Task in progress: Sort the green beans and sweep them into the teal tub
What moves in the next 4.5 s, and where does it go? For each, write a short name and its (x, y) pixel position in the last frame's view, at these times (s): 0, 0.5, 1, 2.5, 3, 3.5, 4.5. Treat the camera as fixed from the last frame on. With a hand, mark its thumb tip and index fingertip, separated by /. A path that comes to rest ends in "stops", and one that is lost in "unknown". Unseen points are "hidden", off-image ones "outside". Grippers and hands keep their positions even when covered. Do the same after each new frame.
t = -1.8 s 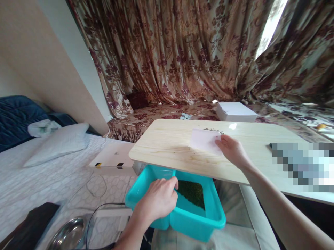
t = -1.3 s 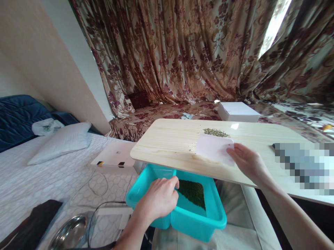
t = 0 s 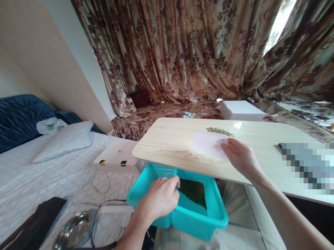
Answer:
white plastic scraper card: (210, 144) (205, 147) (188, 148) (216, 143) (213, 144) (211, 145) (208, 147)
teal two-compartment tub: (176, 199) (172, 199) (163, 198) hidden (180, 202) (179, 202) (176, 202)
left hand: (173, 190)/(178, 189) (167, 189)/(173, 189) (158, 188)/(164, 187) unknown
right hand: (218, 144)/(221, 147) (214, 148)/(216, 149) (196, 147)/(198, 149) (225, 142)/(225, 142) (223, 144)/(224, 143) (219, 143)/(221, 143) (215, 145)/(219, 147)

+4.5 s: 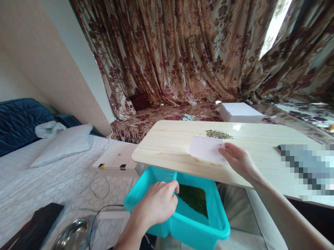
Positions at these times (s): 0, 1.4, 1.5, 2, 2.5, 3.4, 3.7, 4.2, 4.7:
white plastic scraper card: (207, 149) (221, 146) (217, 148) (212, 159) (208, 142) (248, 140) (242, 142) (227, 144) (234, 143)
teal two-compartment tub: (176, 206) (210, 215) (211, 215) (211, 214) (211, 214) (199, 202) (201, 200) (217, 204) (237, 212)
left hand: (171, 195)/(177, 194) (206, 210)/(209, 208) (207, 210)/(210, 208) (208, 210)/(210, 207) (208, 210)/(210, 208) (194, 199)/(200, 199) (195, 199)/(201, 199) (214, 208)/(218, 206) (241, 234)/(239, 222)
right hand: (214, 148)/(218, 150) (231, 148)/(233, 146) (226, 149)/(228, 148) (223, 156)/(226, 158) (217, 143)/(217, 141) (263, 143)/(260, 143) (257, 145)/(252, 144) (242, 148)/(238, 147) (249, 147)/(246, 148)

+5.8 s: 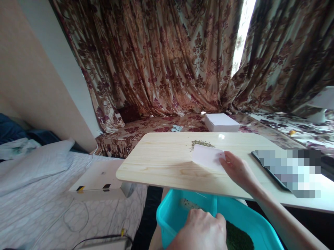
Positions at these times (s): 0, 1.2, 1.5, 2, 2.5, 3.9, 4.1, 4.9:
white plastic scraper card: (208, 157) (228, 157) (233, 158) (218, 161) (209, 184) (223, 147) (221, 148) (217, 152)
teal two-compartment tub: (217, 224) (171, 225) (190, 226) (213, 230) hidden (189, 225) (186, 220) (187, 216)
left hand: (218, 247)/(218, 233) (165, 216)/(172, 216) (187, 223)/(190, 221) (215, 234)/(214, 225) unknown

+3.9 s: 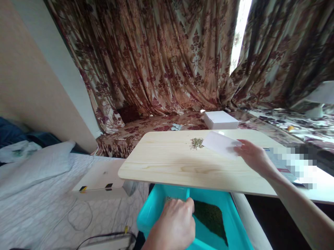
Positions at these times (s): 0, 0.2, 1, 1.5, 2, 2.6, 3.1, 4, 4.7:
white plastic scraper card: (222, 144) (221, 146) (217, 150) (211, 156) (220, 159) (232, 164) (224, 159) (212, 162) (192, 158)
teal two-compartment tub: (190, 220) (188, 216) (189, 211) (189, 211) (192, 219) (191, 223) (190, 223) (186, 221) (168, 219)
left hand: (187, 215)/(192, 215) (183, 214)/(190, 214) (185, 211)/(191, 209) (185, 211)/(192, 210) (187, 213)/(194, 213) (187, 213)/(194, 212) (186, 212)/(192, 211) (182, 208)/(187, 207) (166, 206)/(172, 205)

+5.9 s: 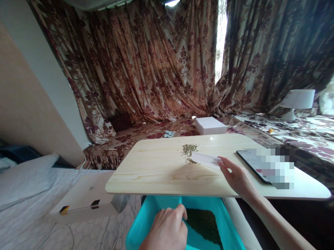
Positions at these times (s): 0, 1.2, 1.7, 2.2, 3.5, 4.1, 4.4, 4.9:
white plastic scraper card: (206, 161) (201, 163) (206, 164) (206, 166) (205, 167) (206, 169) (205, 170) (201, 167)
teal two-compartment tub: (183, 226) (182, 231) (181, 232) (180, 232) (181, 229) stops
right hand: (220, 163)/(214, 159) (215, 165)/(209, 162) (220, 166)/(215, 163) (221, 169)/(216, 165) (219, 169)/(215, 165) (221, 171)/(216, 167) (219, 170)/(215, 166) (216, 164)/(211, 162)

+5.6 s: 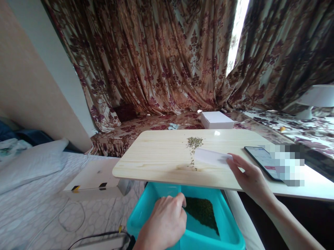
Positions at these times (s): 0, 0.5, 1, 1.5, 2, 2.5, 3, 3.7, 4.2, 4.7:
white plastic scraper card: (212, 158) (205, 161) (214, 168) (215, 172) (204, 164) (205, 181) (215, 159) (202, 150) (201, 151) (200, 153)
teal two-compartment tub: (183, 217) (183, 217) (183, 218) (182, 216) (177, 214) stops
left hand: (178, 207)/(185, 208) (178, 207)/(184, 208) (178, 206)/(184, 207) (177, 206)/(183, 207) (172, 205)/(179, 205) stops
right hand: (227, 160)/(223, 157) (220, 162)/(215, 160) (231, 171)/(226, 168) (233, 176)/(228, 172) (218, 167)/(213, 165) (222, 184)/(214, 181) (231, 165)/(227, 162) (215, 152)/(211, 149) (213, 152)/(208, 149) (213, 154)/(207, 152)

